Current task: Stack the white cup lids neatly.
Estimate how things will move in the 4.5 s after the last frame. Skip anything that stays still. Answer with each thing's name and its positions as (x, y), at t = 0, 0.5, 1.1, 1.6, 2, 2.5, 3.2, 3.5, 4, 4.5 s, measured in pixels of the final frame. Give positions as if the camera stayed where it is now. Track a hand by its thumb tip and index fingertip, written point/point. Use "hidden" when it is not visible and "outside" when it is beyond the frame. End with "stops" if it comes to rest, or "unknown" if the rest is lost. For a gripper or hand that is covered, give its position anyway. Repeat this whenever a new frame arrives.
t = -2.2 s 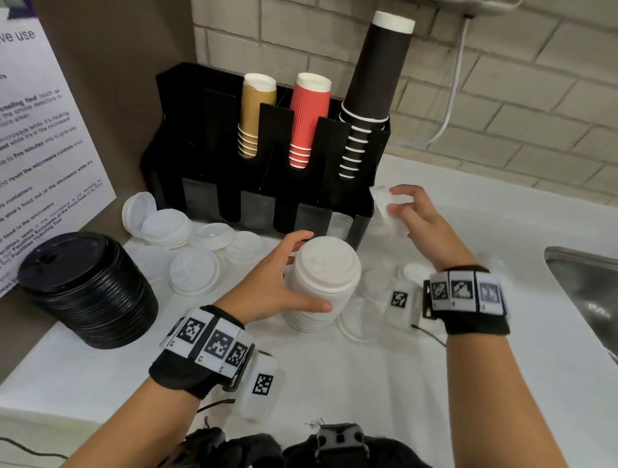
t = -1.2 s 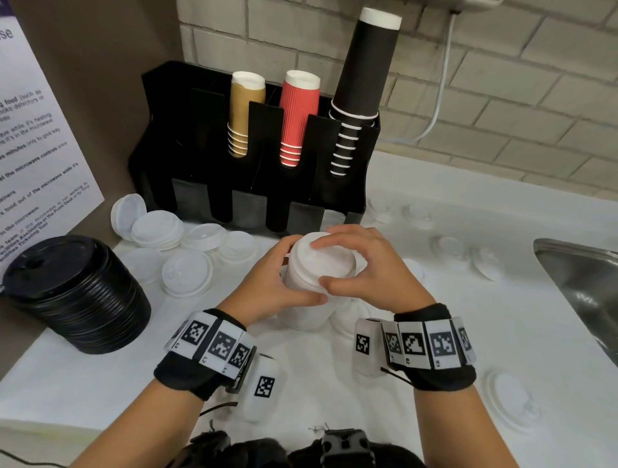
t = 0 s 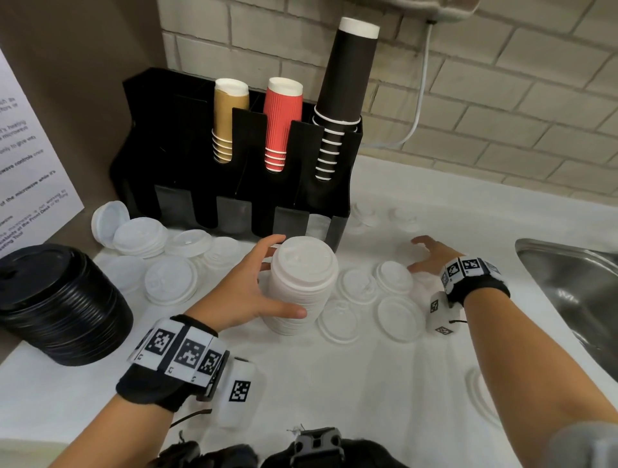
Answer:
large white cup lid: (425, 256) (358, 223) (309, 251) (306, 262) stops
small white cup lid: (364, 214) (364, 214) (364, 214) (364, 214) hidden hidden (379, 214) (328, 246) hidden hidden
left hand: (309, 317)/(291, 238) (308, 307)/(296, 239) (310, 298)/(297, 240) (312, 300)/(300, 243) (305, 278)/(279, 223) (293, 266)/(279, 221) (300, 270)/(281, 221) (313, 305)/(298, 237) (300, 261)/(281, 220) (261, 224)/(261, 205)
right hand: (409, 271)/(415, 244) (357, 223)/(374, 192) (307, 271)/(303, 244) (298, 292)/(299, 265) (363, 226)/(360, 220) (338, 243)/(356, 240) (368, 234)/(380, 196) (329, 273)/(324, 221) (360, 249)/(371, 231) (386, 231)/(404, 216)

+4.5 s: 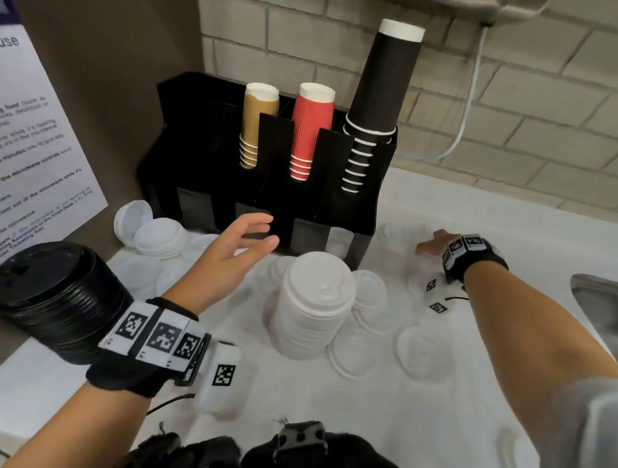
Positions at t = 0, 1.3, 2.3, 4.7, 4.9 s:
tall stack of large white lids: (312, 305) (312, 305) (297, 314) (21, 129) (21, 131)
left hand: (273, 239)/(277, 217) (298, 239)/(317, 245) (284, 268)/(301, 290) (90, 191)/(78, 135) (90, 186)/(89, 136)
right hand: (415, 252)/(437, 237) (388, 234)/(377, 225) (329, 278)/(307, 289) (152, 310)/(152, 280) (196, 330)/(195, 300)

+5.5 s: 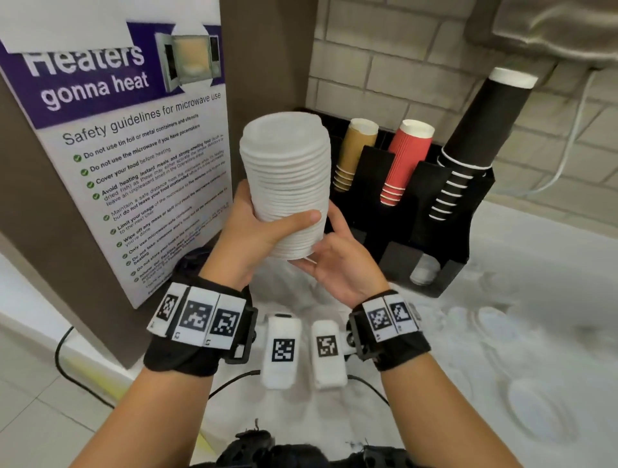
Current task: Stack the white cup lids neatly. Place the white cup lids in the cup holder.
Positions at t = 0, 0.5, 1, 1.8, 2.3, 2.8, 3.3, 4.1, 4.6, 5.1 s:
tall stack of large white lids: (288, 185) (278, 217) (257, 249) (248, 246) (242, 244) stops
stack of small white lids: (425, 270) (425, 270) (425, 270) (425, 270) (409, 263) (391, 256) (371, 247) (348, 271) (310, 255) (312, 263)
few nested small white lids: (337, 281) (337, 281) (337, 281) (337, 281) (337, 281) (337, 281) (337, 281) (337, 282) (337, 283) (354, 258)
left hand: (324, 218)/(281, 174) (285, 206)/(267, 168) (270, 213)/(257, 232) (292, 198)/(290, 198) (347, 248)/(354, 241) (337, 247)/(343, 240) (371, 242)/(363, 208) (341, 234)/(363, 238) (313, 231)/(315, 221) (313, 236)/(318, 229)
right hand: (304, 246)/(307, 195) (286, 264)/(291, 223) (259, 293)/(269, 249) (356, 213)/(377, 184) (409, 250)/(416, 241) (419, 241)/(426, 237) (392, 244)/(374, 225) (340, 294)/(355, 244) (331, 303)/(331, 263) (351, 282)/(340, 232)

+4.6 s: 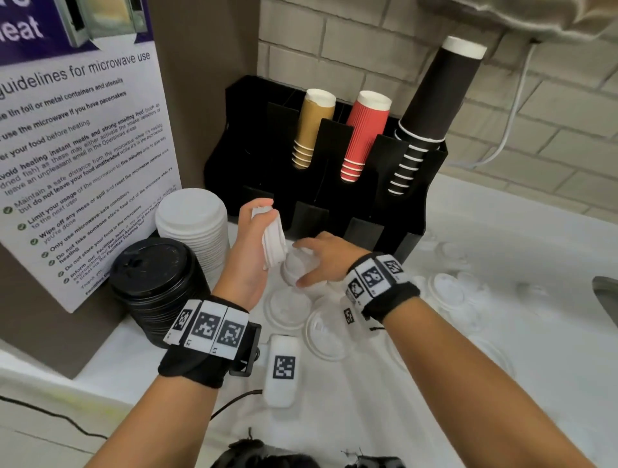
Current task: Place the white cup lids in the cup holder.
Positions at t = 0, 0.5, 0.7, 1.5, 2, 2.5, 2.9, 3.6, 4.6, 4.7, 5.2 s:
stack of small white lids: (271, 237) (273, 245) (282, 249) (294, 240) (299, 239) (277, 226) (273, 222) (288, 227) (275, 224) (275, 225) (298, 232)
few nested small white lids: (300, 264) (316, 238) (326, 236) (326, 236) (310, 240) hidden hidden hidden hidden hidden hidden
small white cup lid: hidden (307, 272) (307, 272) (307, 272) (307, 272) (307, 272) (296, 266) (306, 223) hidden hidden hidden
small white cup lid: hidden hidden hidden hidden hidden hidden hidden (306, 268) (299, 266) (310, 241) (317, 231)
left hand: (272, 211)/(274, 201) (273, 217)/(278, 209) (281, 219)/(289, 212) (302, 214)/(303, 206) (302, 208)/(312, 205) (280, 199)/(280, 193) (271, 195)/(272, 187) (290, 199)/(291, 192) (289, 208)/(279, 194) (289, 208)/(279, 193) (308, 210)/(307, 200)
right hand: (296, 284)/(294, 243) (315, 262)/(301, 211) (317, 261)/(311, 211) (293, 264)/(313, 212) (275, 277)/(297, 212) (302, 270)/(294, 238) (302, 291)/(285, 254) (299, 253)/(296, 200) (303, 282)/(288, 248) (305, 261)/(298, 226) (311, 255)/(311, 206)

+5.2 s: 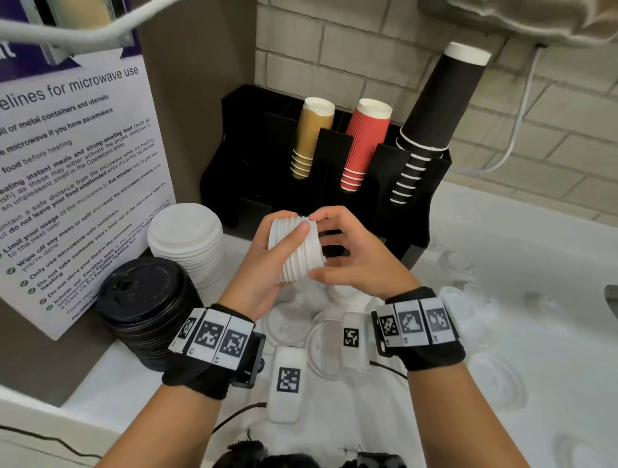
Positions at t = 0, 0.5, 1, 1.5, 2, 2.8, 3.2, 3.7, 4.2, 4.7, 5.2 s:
stack of small white lids: (295, 249) (269, 236) (260, 237) (296, 260) (298, 262) (307, 271) (322, 275) (319, 279) (293, 270) (293, 275) (311, 269)
small white cup lid: (288, 323) (288, 323) (290, 281) (321, 261) hidden hidden hidden hidden hidden hidden hidden
small white cup lid: (327, 349) (327, 349) (327, 349) (327, 349) (327, 349) (359, 280) (350, 280) hidden hidden hidden hidden
small white cup lid: hidden hidden hidden hidden hidden (340, 340) (340, 340) (340, 340) (329, 330) (369, 246) (339, 268)
left hand: (305, 227)/(304, 215) (282, 215)/(271, 201) (270, 217)/(262, 199) (307, 239)/(308, 222) (314, 248)/(306, 220) (324, 256)/(318, 233) (336, 259)/(335, 237) (333, 263)/(330, 239) (305, 255)/(297, 232) (313, 260)/(303, 239) (317, 251)/(314, 234)
right hand: (309, 273)/(309, 221) (293, 284)/(286, 260) (288, 302)/(280, 255) (318, 286)/(318, 228) (318, 291)/(322, 233) (344, 302)/(353, 249) (334, 301)/(343, 250) (324, 300)/(335, 248) (327, 363)/(310, 303) (360, 262)/(392, 239) (322, 295)/(341, 229)

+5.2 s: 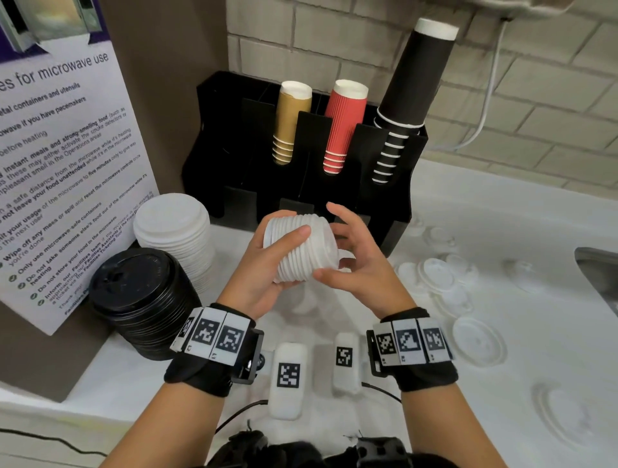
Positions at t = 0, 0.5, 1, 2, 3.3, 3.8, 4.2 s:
stack of small white lids: (299, 247) (302, 248) (287, 242) (296, 245) (318, 291) stops
small white cup lid: (335, 265) (333, 265) (332, 264) (322, 242) hidden hidden hidden
left hand: (304, 230)/(300, 214) (314, 239)/(307, 216) (293, 233)/(285, 211) (307, 235)/(293, 214) (305, 253)/(304, 249) (323, 299)/(310, 253) (331, 305)/(322, 259)
right hand: (312, 271)/(326, 207) (311, 273)/(318, 216) (327, 283)/(322, 243) (317, 254)/(319, 216) (351, 248)/(341, 237) (341, 272)/(334, 243) (334, 282)/(328, 251)

